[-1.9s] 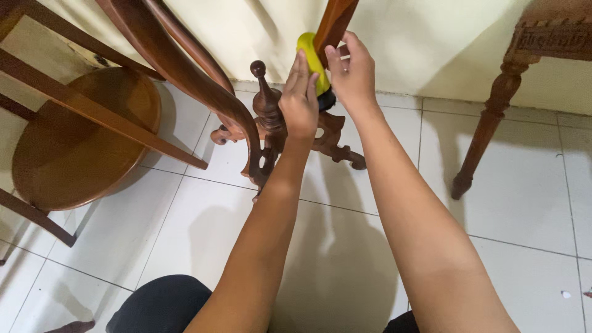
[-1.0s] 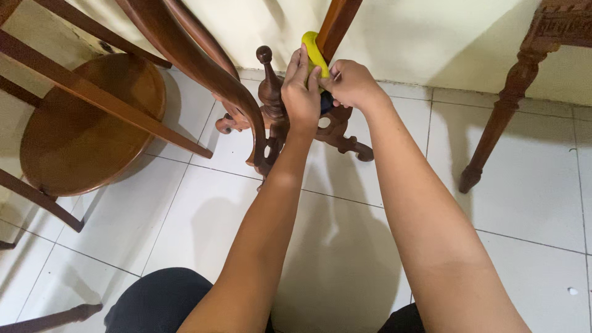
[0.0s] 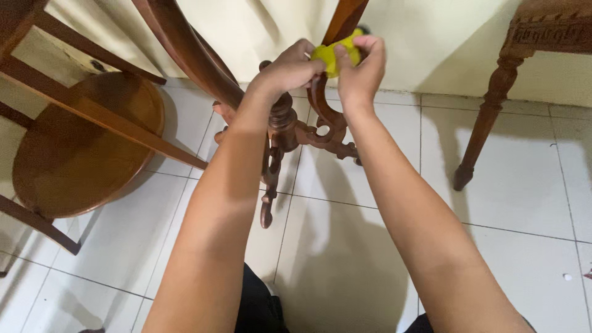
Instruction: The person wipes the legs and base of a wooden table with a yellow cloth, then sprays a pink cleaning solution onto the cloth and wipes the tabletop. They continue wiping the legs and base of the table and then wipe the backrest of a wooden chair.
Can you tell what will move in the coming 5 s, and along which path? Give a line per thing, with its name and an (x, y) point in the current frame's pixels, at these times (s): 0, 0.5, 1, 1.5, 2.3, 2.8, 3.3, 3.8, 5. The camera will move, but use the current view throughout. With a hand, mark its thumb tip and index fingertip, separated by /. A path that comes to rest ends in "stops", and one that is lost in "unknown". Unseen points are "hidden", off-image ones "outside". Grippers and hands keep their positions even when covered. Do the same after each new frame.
yellow and dark grey cloth: (337, 54) (370, 22) outside (383, 2) (373, 12) (387, 8) (389, 10) (341, 44) (326, 113)
left hand: (321, 61)/(313, 55) (324, 14)/(340, 11) (323, 5)/(340, 11) (321, 7)/(337, 13) (316, 5)/(329, 5) (308, 2)/(330, 11) (311, 9)/(332, 13) (308, 11)/(329, 14) (331, 36)/(329, 62)
right hand: (339, 46)/(355, 40) (348, 54)/(345, 37) (359, 49)/(349, 13) (354, 54)/(344, 15) (346, 52)/(338, 10) (354, 47)/(343, 3) (364, 44)/outside (340, 38)/(362, 6) (330, 111)/(327, 98)

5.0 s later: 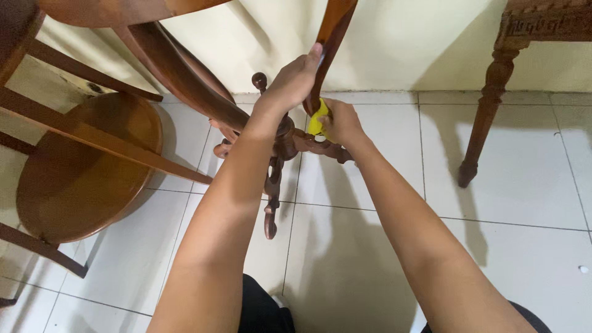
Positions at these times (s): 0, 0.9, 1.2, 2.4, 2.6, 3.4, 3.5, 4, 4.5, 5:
yellow and dark grey cloth: (318, 119) (322, 90) (339, 38) outside outside hidden hidden hidden hidden outside
left hand: (317, 45)/(316, 70) (317, 46)/(320, 71) (319, 23)/(322, 22) outside outside unknown
right hand: (321, 117)/(318, 104) (322, 76)/(325, 61) (341, 26)/(348, 5) outside outside unknown

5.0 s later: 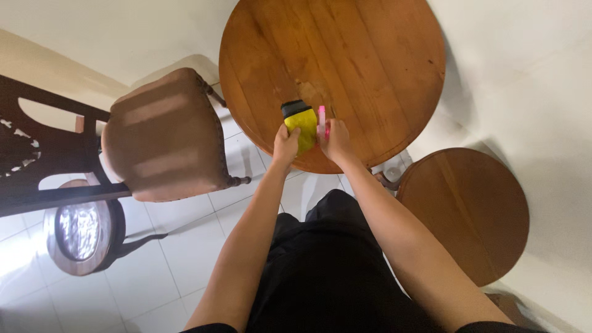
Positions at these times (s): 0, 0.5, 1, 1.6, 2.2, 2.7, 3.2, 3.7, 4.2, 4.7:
yellow and dark grey cloth: (301, 125) (298, 113) (281, 92) (272, 78) (276, 85) (283, 115) (285, 127) (295, 133) (367, 189) outside
pink spray bottle: (324, 127) (334, 138) (311, 136) (294, 140) (294, 146) (313, 130) (313, 121) (303, 126) stops
left hand: (297, 129)/(299, 127) (289, 113)/(295, 108) (266, 92)/(276, 84) (252, 76)/(266, 68) (259, 80)/(273, 75) (272, 106)/(284, 104) (276, 118)/(286, 119) (285, 124)/(293, 122) (363, 180)/(371, 179) outside/(488, 325)
right hand: (319, 130)/(328, 122) (330, 114)/(330, 107) (295, 114)/(298, 106) (274, 115)/(278, 114) (276, 122)/(285, 122) (306, 129)/(313, 124) (307, 125)/(313, 123) (316, 143)/(319, 141) (374, 202)/(373, 196) outside

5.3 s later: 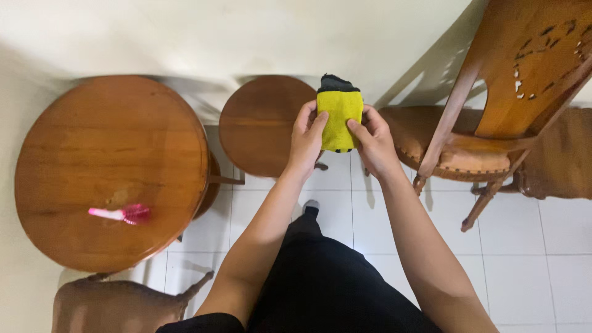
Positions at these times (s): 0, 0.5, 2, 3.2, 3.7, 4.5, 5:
yellow and dark grey cloth: (339, 115) (396, 76) outside outside outside outside outside
left hand: (324, 114)/(327, 105) (383, 78)/(381, 69) outside outside outside outside outside
right hand: (351, 122)/(348, 111) (412, 79)/(409, 67) outside outside outside outside outside

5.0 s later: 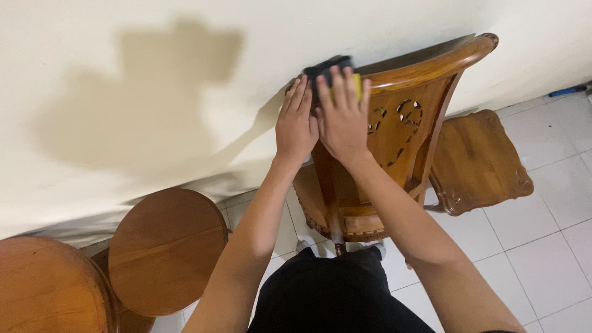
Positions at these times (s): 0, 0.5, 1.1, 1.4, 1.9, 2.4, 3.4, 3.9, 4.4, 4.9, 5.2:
yellow and dark grey cloth: (333, 76) (330, 73) (310, 81) (338, 75) (331, 77) (325, 75) (320, 78) (318, 80) (348, 75) (355, 71) (377, 76)
left hand: (308, 111)/(309, 83) (305, 109)/(304, 78) (301, 110)/(301, 82) (305, 112)/(304, 81) (303, 114)/(302, 81) (302, 113)/(301, 79) (303, 113)/(299, 82) (305, 115)/(299, 84) (337, 105)/(331, 78) (346, 103)/(339, 75) (351, 103)/(347, 73)
right hand: (319, 103)/(328, 75) (322, 100)/(326, 73) (309, 103)/(308, 75) (329, 99)/(331, 73) (327, 92)/(326, 71) (322, 100)/(321, 74) (318, 102)/(317, 76) (325, 99)/(316, 79) (363, 93)/(349, 69) (363, 93)/(356, 71) (381, 81)/(380, 62)

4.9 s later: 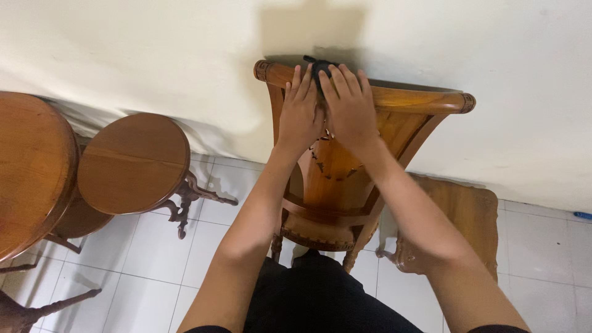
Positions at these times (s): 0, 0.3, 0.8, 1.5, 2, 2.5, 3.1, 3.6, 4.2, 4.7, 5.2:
yellow and dark grey cloth: (325, 73) (348, 86) (357, 87) (366, 96) (381, 87) (388, 92) (408, 87) (407, 87) (412, 89) (413, 83) (412, 82)
left hand: (317, 102)/(317, 73) (320, 104)/(324, 73) (333, 114)/(340, 82) (338, 124)/(347, 92) (359, 117)/(359, 83) (369, 116)/(371, 81) (379, 120)/(383, 81) (393, 116)/(392, 80) (397, 117)/(392, 80) stops
right hand: (328, 98)/(326, 73) (350, 92)/(355, 72) (361, 90)/(362, 70) (357, 119)/(370, 86) (385, 108)/(383, 80) (388, 108)/(389, 78) (409, 103)/(412, 75) (407, 110)/(416, 81) (412, 103)/(416, 76) (417, 103)/(417, 77) (419, 96)/(419, 71)

